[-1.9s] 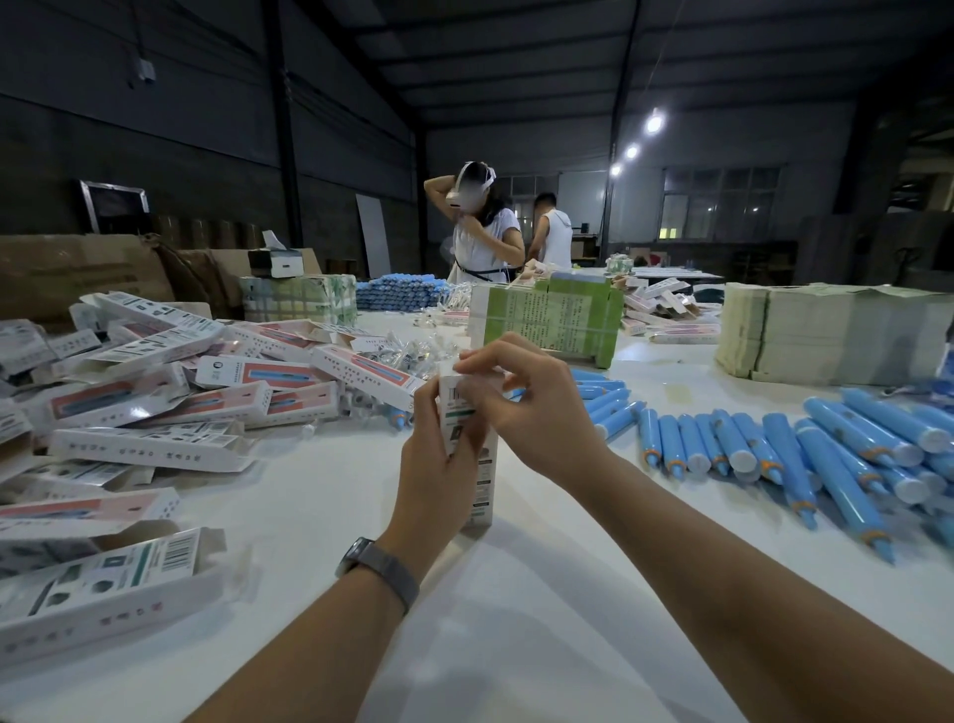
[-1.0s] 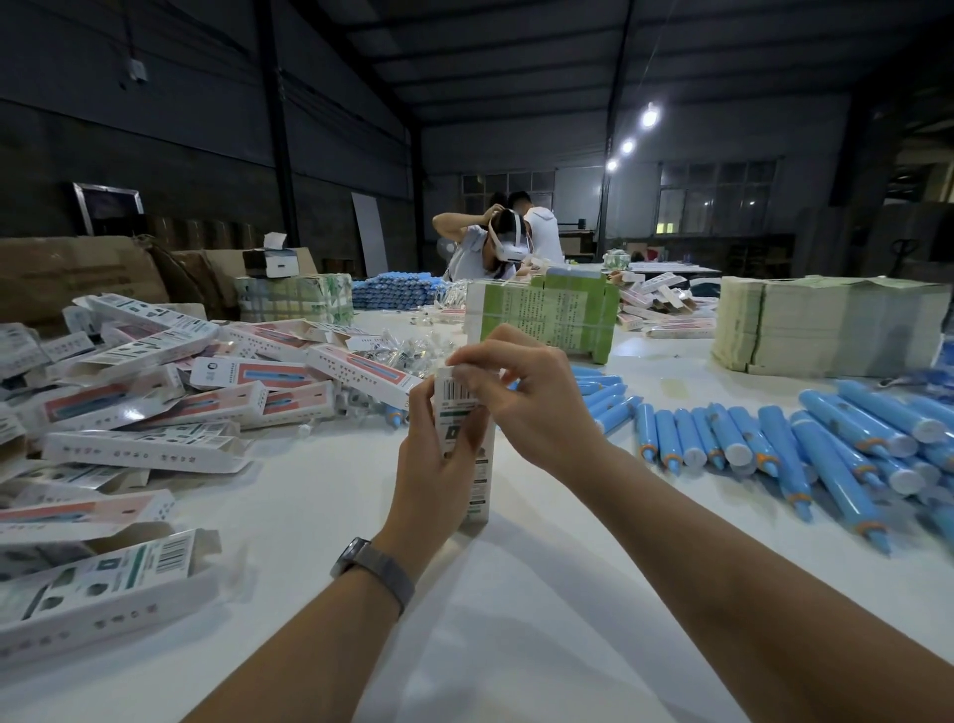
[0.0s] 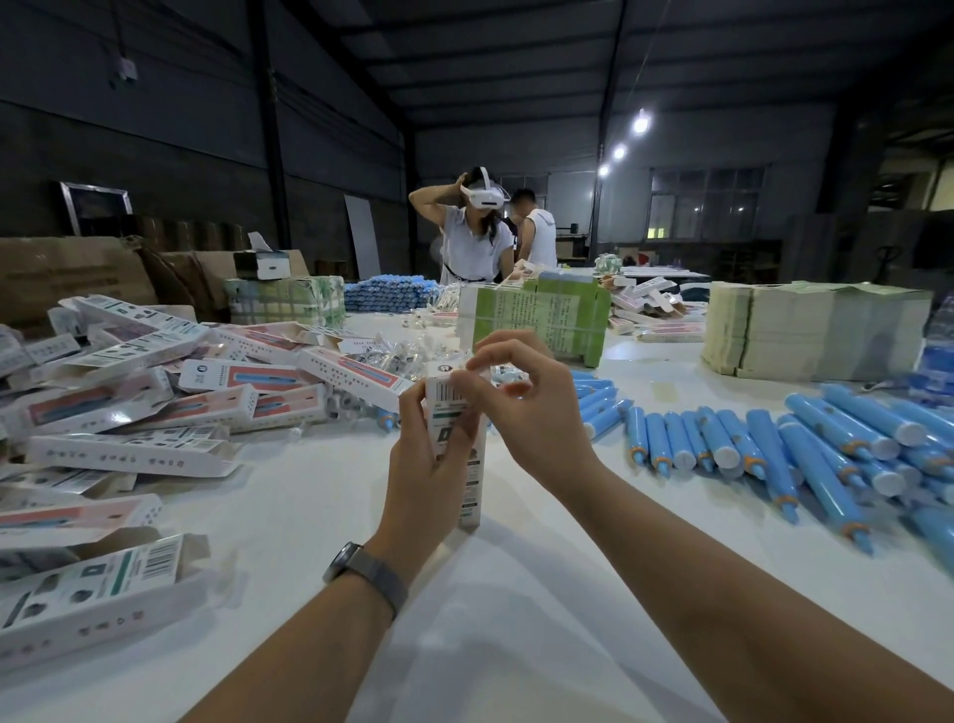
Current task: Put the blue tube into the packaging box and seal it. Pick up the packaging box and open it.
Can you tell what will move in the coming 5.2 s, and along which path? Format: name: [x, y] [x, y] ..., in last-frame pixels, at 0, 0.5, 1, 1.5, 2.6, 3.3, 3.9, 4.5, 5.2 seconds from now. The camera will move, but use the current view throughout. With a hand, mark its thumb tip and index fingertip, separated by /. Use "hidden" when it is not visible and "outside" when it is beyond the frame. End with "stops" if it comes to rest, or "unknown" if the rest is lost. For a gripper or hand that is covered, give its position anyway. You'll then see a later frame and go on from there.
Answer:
white toothbrush packaging box: [455, 449] [454, 444] [606, 437] outside hidden hidden hidden hidden hidden
white toothbrush packaging box: [131, 455] [131, 455] hidden hidden [124, 453] [428, 429] [401, 424] [416, 429] [444, 420]
blue tube with orange ring: [605, 419] [605, 419] [605, 419] [605, 419] [605, 419] [605, 419] [605, 419] [556, 408] [483, 269]
left hand: [469, 409]/[452, 387] [462, 419]/[445, 379] [444, 428]/[448, 387] [475, 441]/[485, 424] [229, 460]/[239, 430] [415, 347]/[428, 337] [405, 410]/[389, 398] [414, 413]/[419, 406] [453, 420]/[438, 423]
right hand: [453, 374]/[465, 369] [450, 388]/[461, 363] [547, 365]/[560, 328] outside [460, 483]/[463, 457] [440, 480]/[456, 415] [500, 447]/[489, 420] [561, 436]/[561, 431] [480, 280]/[483, 282]

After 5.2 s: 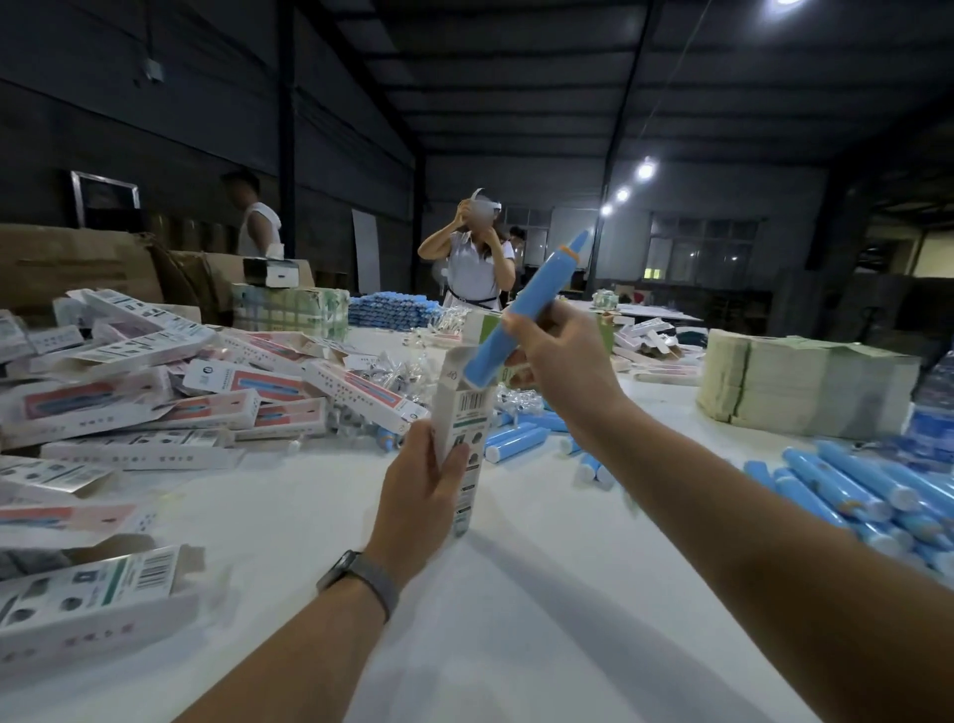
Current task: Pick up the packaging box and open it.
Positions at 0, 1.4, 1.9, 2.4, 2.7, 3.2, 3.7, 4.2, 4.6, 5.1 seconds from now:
white toothbrush packaging box: [459, 447] [427, 424] [396, 419] [394, 418] [419, 432] [442, 434] [465, 450] [472, 466] [469, 473] [468, 476]
brush head in clear wrapper: hidden hidden hidden [436, 436] [469, 414] [509, 345] [470, 362] hidden hidden hidden
brush head in clear wrapper: hidden hidden hidden [450, 469] [484, 457] [482, 520] [482, 520] hidden hidden hidden
left hand: [465, 446]/[448, 448] [435, 424]/[420, 428] [398, 417]/[391, 419] [397, 415]/[389, 414] [421, 425]/[416, 418] [440, 435]/[434, 440] [464, 441]/[464, 435] [465, 429]/[457, 394] [463, 419]/[467, 382] [457, 418]/[464, 388]
right hand: [505, 312]/[508, 315] [437, 378]/[436, 377] [434, 425]/[439, 379] [444, 447]/[418, 427] [445, 426]/[448, 389] [497, 348]/[506, 312] [477, 368]/[480, 363] [483, 380]/[495, 352] [484, 387]/[485, 371] [478, 396]/[483, 395]

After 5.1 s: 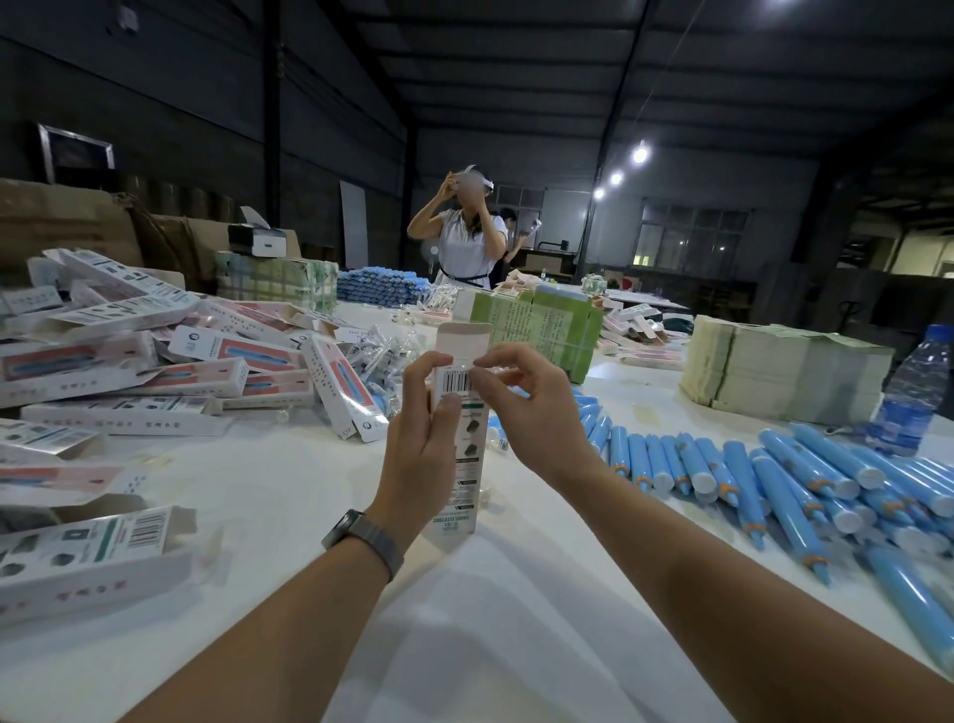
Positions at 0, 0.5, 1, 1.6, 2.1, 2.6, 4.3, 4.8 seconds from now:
white toothbrush packaging box: [459, 446] [455, 445] [458, 445] [453, 446] [453, 444] [453, 447] [575, 439] outside
left hand: [450, 390]/[458, 360] [452, 387]/[441, 341] [458, 391]/[452, 343] [459, 392]/[449, 337] [465, 394]/[438, 333] [486, 434]/[445, 352] [461, 428]/[448, 356] unknown
right hand: [471, 369]/[477, 368] [466, 371]/[451, 354] [458, 363]/[441, 354] [458, 352]/[445, 350] [455, 351]/[446, 350] [452, 349]/[446, 357] [525, 385]/[561, 326] outside

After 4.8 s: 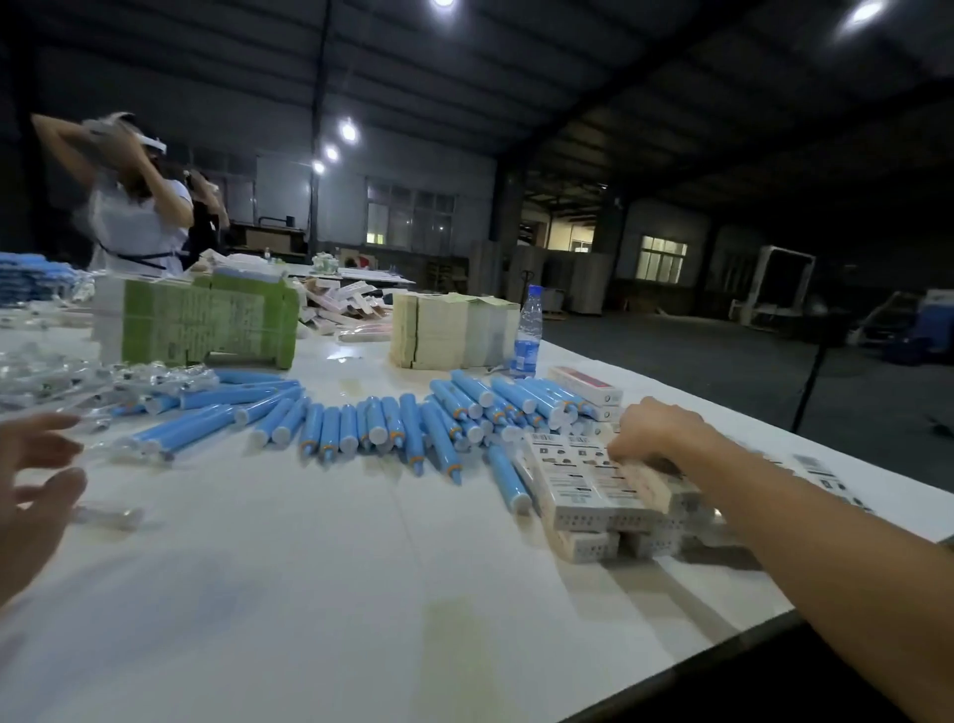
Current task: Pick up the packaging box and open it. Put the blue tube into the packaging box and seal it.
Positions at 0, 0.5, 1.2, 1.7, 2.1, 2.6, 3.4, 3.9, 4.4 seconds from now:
white toothbrush packaging box: [656, 477] [720, 470] hidden hidden hidden hidden hidden hidden hidden
white toothbrush packaging box: outside outside outside outside outside [32, 472] [28, 467] [38, 468] [24, 457]
blue tube with orange ring: [273, 419] [273, 419] [273, 419] [273, 419] [273, 419] [270, 420] [265, 422] [201, 331] [26, 277]
right hand: [613, 455]/[626, 440] [325, 457]/[334, 431] [76, 545]/[66, 497] [98, 538]/[101, 481] [90, 536]/[114, 467] [258, 448]/[235, 411] [263, 439]/[269, 428] [172, 363]/[184, 362] outside/[9, 335]

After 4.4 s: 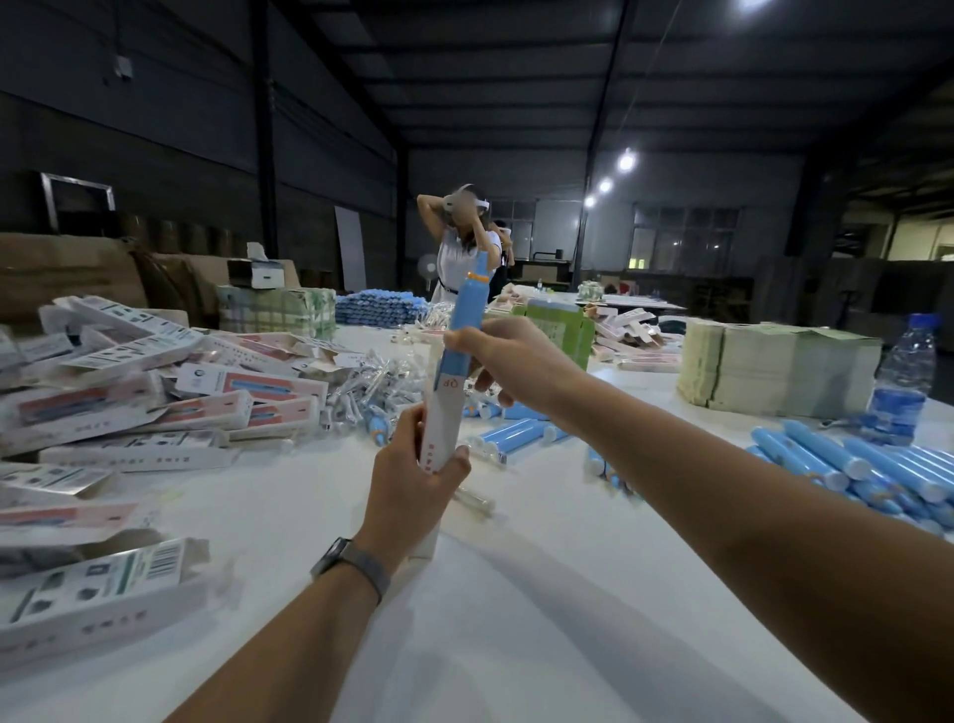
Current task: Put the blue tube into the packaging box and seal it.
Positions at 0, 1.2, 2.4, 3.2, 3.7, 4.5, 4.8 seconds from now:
white toothbrush packaging box: [440, 447] [405, 432] [438, 440] [438, 464] stops
brush head in clear wrapper: [474, 501] [477, 368] hidden hidden hidden hidden hidden
left hand: [463, 448]/[440, 419] [415, 425]/[393, 408] [441, 441]/[429, 398] [429, 405]/[436, 378] [435, 404]/[418, 361] [436, 399]/[428, 367] [439, 406]/[432, 370]
right hand: [445, 338]/[451, 358] [471, 390]/[475, 338] [452, 366]/[451, 360] [453, 396]/[457, 386] [446, 394]/[454, 344] [430, 387]/[427, 387] [434, 376]/[426, 379]

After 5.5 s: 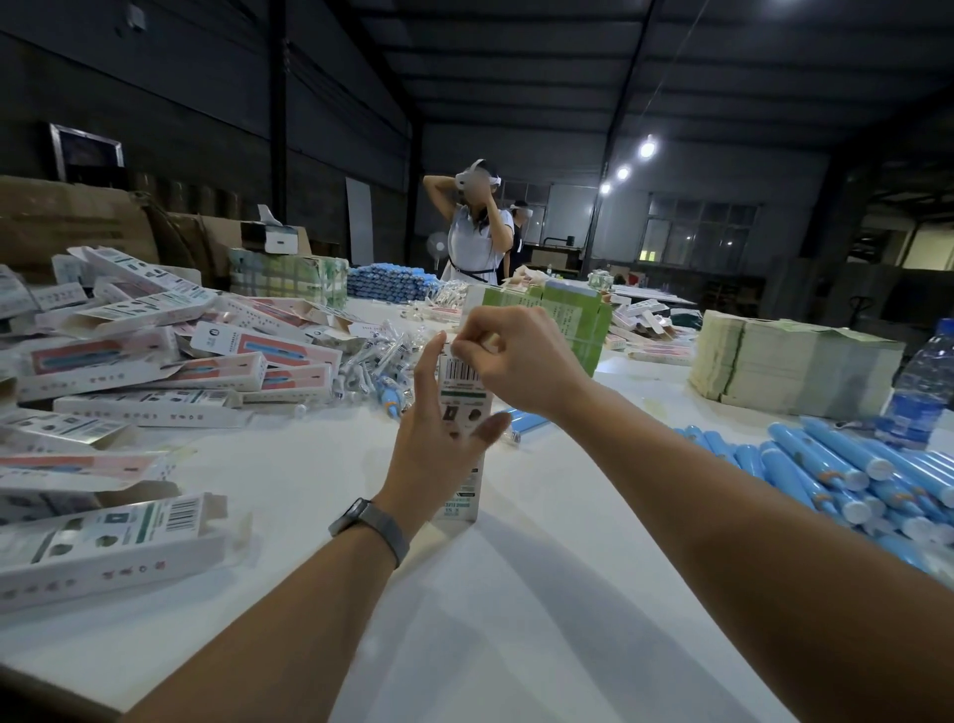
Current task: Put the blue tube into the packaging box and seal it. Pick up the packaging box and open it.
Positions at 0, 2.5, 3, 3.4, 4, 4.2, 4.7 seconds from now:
white toothbrush packaging box: [462, 434] outside hidden hidden hidden hidden hidden
white toothbrush packaging box: [95, 549] [95, 549] [95, 549] [123, 589] [370, 513] [389, 506] [572, 450]
left hand: [502, 408]/[452, 330] [498, 447]/[508, 427] [421, 452]/[439, 435] [182, 575]/[274, 496] [419, 455]/[436, 427] [404, 493]/[432, 431] [541, 384]/[492, 351]
right hand: [455, 342]/[457, 353] [686, 486]/[686, 454] [470, 486]/[473, 445] [473, 486]/[475, 450] [465, 485]/[475, 447] [467, 480]/[475, 443] [492, 467]/[484, 456]

